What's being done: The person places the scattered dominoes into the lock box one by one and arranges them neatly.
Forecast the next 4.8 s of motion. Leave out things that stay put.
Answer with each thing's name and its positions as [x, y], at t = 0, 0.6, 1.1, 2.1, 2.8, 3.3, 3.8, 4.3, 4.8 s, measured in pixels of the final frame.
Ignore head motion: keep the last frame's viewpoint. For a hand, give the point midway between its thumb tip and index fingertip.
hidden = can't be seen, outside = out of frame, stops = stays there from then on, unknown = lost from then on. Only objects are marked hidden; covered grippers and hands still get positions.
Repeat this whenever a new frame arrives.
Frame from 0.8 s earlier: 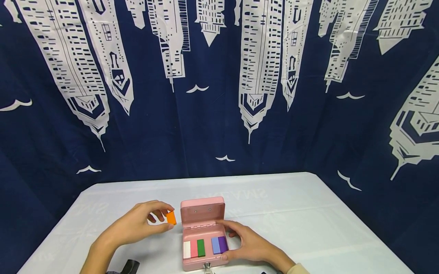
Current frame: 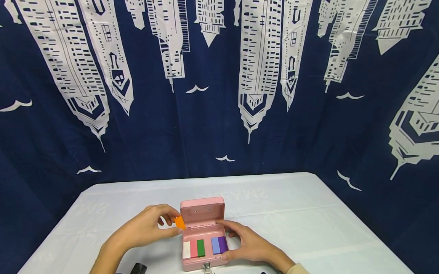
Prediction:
orange domino: [180, 223] [192, 228] [197, 232] [207, 241] stops
left hand: [187, 225] [198, 231] [203, 235] [214, 244] [215, 247] [215, 248] [215, 248] [214, 246] [214, 245]

